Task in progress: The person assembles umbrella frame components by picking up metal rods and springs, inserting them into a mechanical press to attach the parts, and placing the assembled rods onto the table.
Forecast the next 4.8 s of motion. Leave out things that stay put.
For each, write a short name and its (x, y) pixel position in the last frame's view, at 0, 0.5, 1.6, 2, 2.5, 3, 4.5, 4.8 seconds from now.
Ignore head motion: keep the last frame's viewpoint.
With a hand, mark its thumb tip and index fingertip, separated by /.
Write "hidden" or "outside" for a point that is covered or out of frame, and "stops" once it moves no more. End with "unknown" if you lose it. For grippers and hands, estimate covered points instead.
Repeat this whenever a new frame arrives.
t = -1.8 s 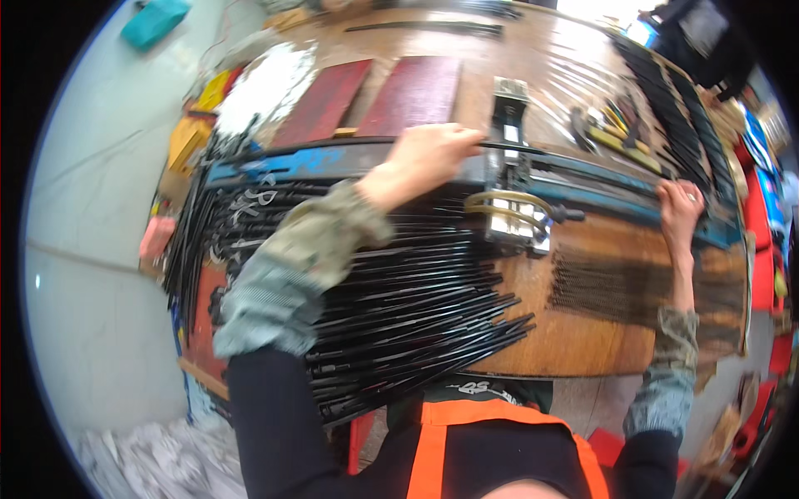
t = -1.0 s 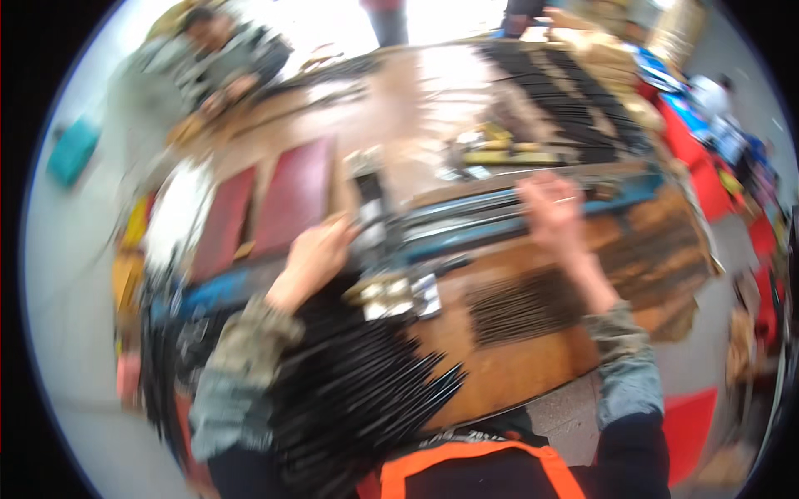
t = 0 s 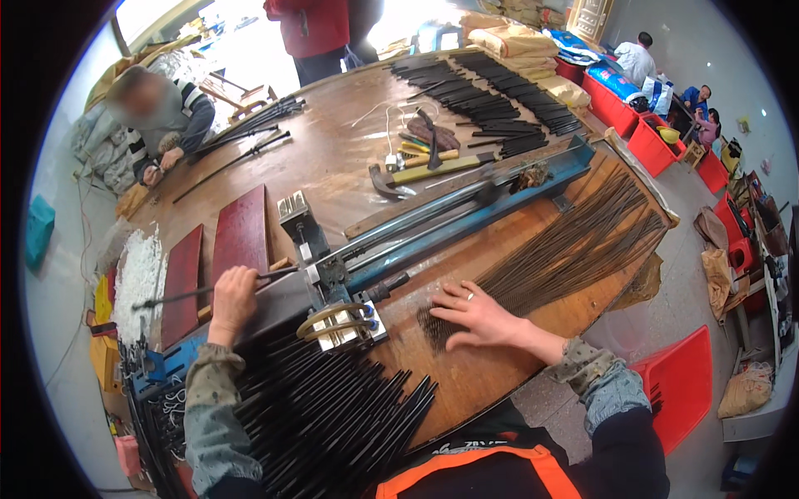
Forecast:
black umbrella shaft: hidden hidden (336, 391) (350, 390) (356, 343) (403, 272) (283, 324) (255, 316)
long coil spring: hidden hidden (501, 304) (513, 290) (522, 262) (557, 247) (481, 253) (446, 210)
left hand: (256, 281)/(255, 273) (282, 361)/(277, 361) (375, 376)/(371, 365) (371, 378)/(381, 353) (390, 330)/(403, 315) (450, 270)/(458, 250) (331, 313)/(343, 286) (286, 301)/(291, 276)
right hand: (452, 350)/(437, 308) (449, 306)/(451, 300) (438, 335)/(422, 328) (434, 340)/(426, 319) (467, 301)/(466, 264) (516, 247)/(517, 221) (425, 273)/(419, 253) (431, 241)/(422, 218)

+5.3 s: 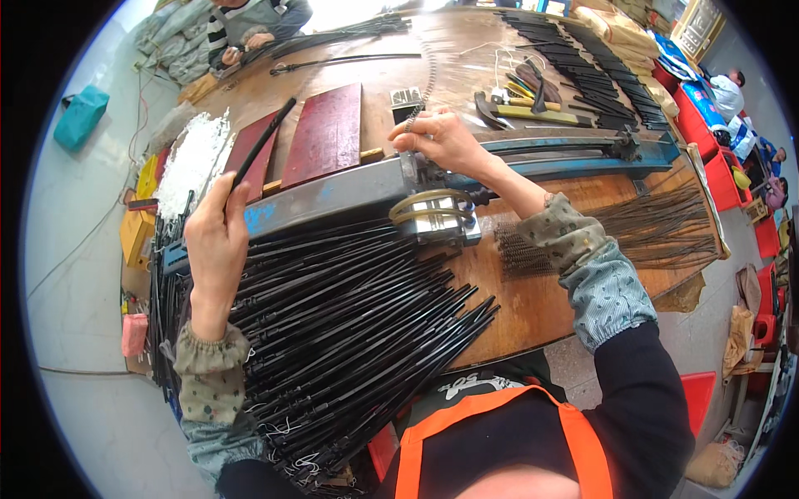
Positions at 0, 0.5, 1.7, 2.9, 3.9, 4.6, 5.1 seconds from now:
black umbrella shaft: (225, 200) (222, 231) (332, 174) hidden hidden hidden hidden
black umbrella shaft: hidden hidden hidden hidden (409, 295) (499, 189) (442, 175)
long coil spring: (431, 75) (450, 128) hidden hidden hidden hidden hidden
long coil spring: hidden hidden hidden hidden (549, 250) (609, 224) (586, 207)
left hand: (241, 185)/(235, 177) (252, 201)/(247, 189) (391, 158)/(378, 163) (366, 266)/(358, 262) (447, 292)/(462, 271) (532, 200)/(546, 183) (470, 182)/(494, 164)
right hand: (393, 142)/(392, 138) (454, 129)/(452, 131) (523, 203)/(523, 181) (517, 256)/(508, 235) (503, 283)/(493, 256) (585, 203)/(597, 173) (558, 209)/(565, 182)

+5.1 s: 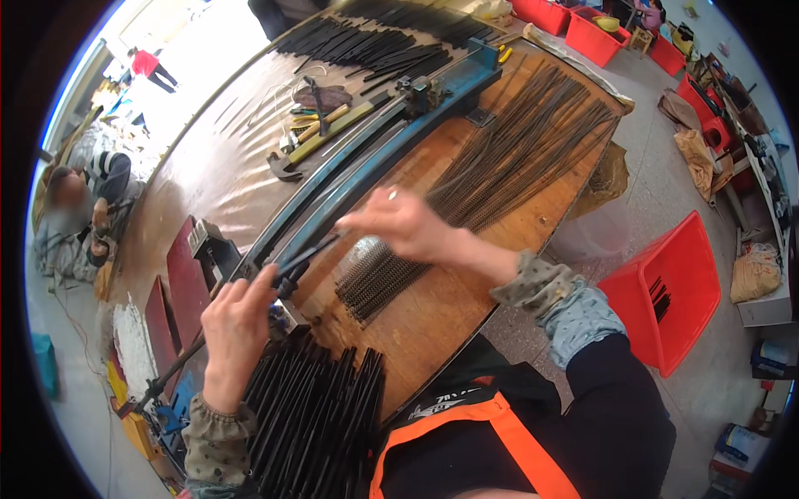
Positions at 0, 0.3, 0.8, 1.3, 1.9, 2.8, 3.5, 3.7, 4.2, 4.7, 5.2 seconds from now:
black umbrella shaft: (231, 312) (230, 332) (143, 380) (168, 411) (191, 349) (199, 339) (189, 353) (190, 351) (202, 329) (200, 338) (201, 329)
long coil spring: (399, 206) (373, 227) (225, 180) (188, 299) (322, 186) (279, 223) (279, 223) (293, 207) (298, 207) hidden hidden
black press control lever: (290, 280) (290, 280) (290, 280) (290, 280) (290, 280) (290, 280) (313, 264) (320, 258) (320, 258) (307, 269) (301, 263)
left hand: (261, 292)/(265, 263) (250, 309)/(252, 285) (148, 370)/(141, 361) (168, 396)/(160, 388) (225, 296)/(218, 295) (225, 296)/(223, 299) (213, 316)/(211, 323) (213, 315)/(210, 320) (229, 289)/(226, 292) (228, 292)/(225, 289) (223, 285)/(217, 293)
right hand: (359, 243)/(338, 219) (324, 250)/(302, 229) (220, 269)/(219, 267) (214, 298)/(214, 293) (373, 124)/(376, 122) (340, 209)/(318, 204) (304, 251)/(294, 237) (311, 190)/(302, 184) (319, 185)/(311, 182) (331, 248)/(320, 240) (336, 279)/(321, 259)

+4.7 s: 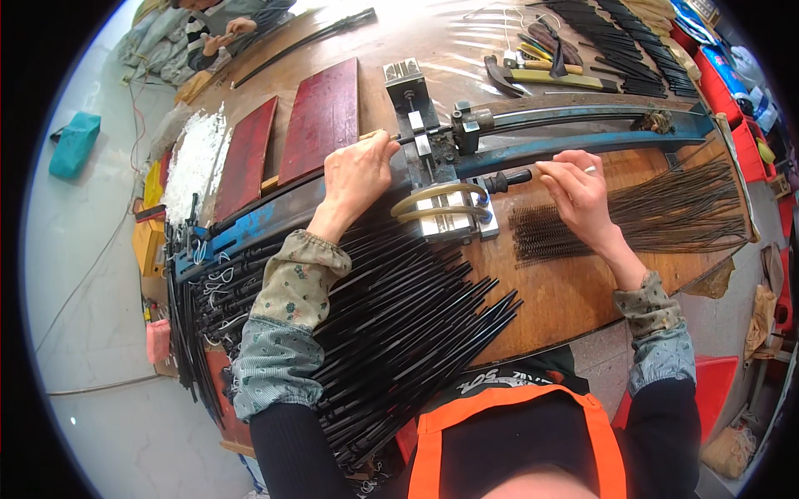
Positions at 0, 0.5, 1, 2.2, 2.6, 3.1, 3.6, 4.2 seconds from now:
black umbrella shaft: hidden hidden hidden hidden (742, 250) (720, 278) (328, 146) (165, 333)
long coil spring: hidden hidden hidden (605, 216) (634, 146) (587, 155) (552, 128) (305, 116)
left hand: (395, 144)/(388, 140) (392, 134)/(378, 138) (387, 268)/(382, 265) (455, 251)/(482, 227) (479, 148)/(503, 129) (442, 169)/(476, 143) (275, 142)/(268, 124) (247, 220)/(240, 205)
right hand: (547, 176)/(544, 162) (521, 205)/(514, 178) (532, 220)/(526, 209) (554, 224)/(563, 195) (612, 160)/(629, 138) (558, 193)/(566, 148) (551, 138)/(545, 129) (380, 146)/(394, 140)

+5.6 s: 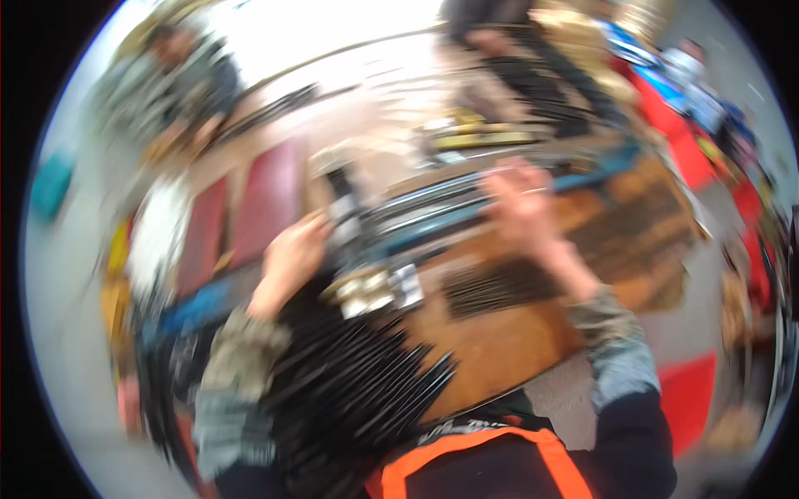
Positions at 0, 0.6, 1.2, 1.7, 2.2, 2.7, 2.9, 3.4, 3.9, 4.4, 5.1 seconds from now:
black umbrella shaft: (277, 259) (284, 238) (249, 221) (270, 134) stops
black umbrella shaft: hidden hidden hidden hidden (356, 354) (357, 358) (365, 332) (395, 320) (376, 317) (433, 222) (420, 233)
long coil spring: hidden hidden hidden hidden (582, 278) (580, 280) (586, 281) (597, 277) (586, 297) (613, 262) (623, 219)
left hand: (330, 226)/(329, 222) (329, 222)/(321, 228) (276, 234)/(276, 225) (312, 343)/(310, 333) (395, 349)/(399, 331) (405, 345)/(413, 325) (419, 330)/(426, 313) (442, 324)/(448, 305) (436, 323)/(438, 310) (486, 246)/(494, 231) (468, 234)/(481, 220)
right hand: (502, 204)/(495, 184) (439, 262)/(438, 250) (443, 301)/(446, 290) (462, 288)/(465, 282) (472, 311)/(470, 307) (481, 305)/(487, 293) (501, 303)/(503, 285) (521, 294)/(521, 285) (496, 314)/(487, 283) (559, 236)/(562, 216) (593, 214)/(599, 206)

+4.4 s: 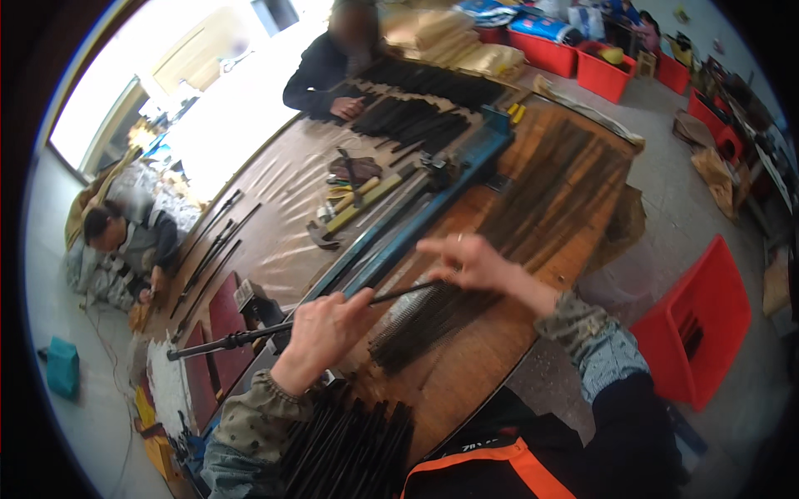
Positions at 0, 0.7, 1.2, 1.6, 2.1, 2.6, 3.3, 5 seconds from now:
black umbrella shaft: (306, 322) (297, 336) (298, 351) (301, 348) (269, 372) (186, 391) (201, 442) (246, 378)
long coil spring: (506, 249) (496, 201) (510, 195) (489, 239) (467, 280) (387, 268) (234, 350) hidden
left hand: (360, 316)/(360, 300) (339, 315)/(343, 299) (333, 334)/(340, 317) (340, 332)/(347, 313) (293, 360)/(303, 337) (192, 377)/(186, 368) (205, 431)/(198, 425) (263, 348)/(260, 343)
right hand: (436, 261)/(427, 243) (464, 217)/(463, 207) (474, 202)/(472, 197) (457, 245)/(448, 230) (400, 303)/(385, 290) (371, 277)/(367, 272) (267, 345)/(269, 340) (355, 331)/(340, 321)

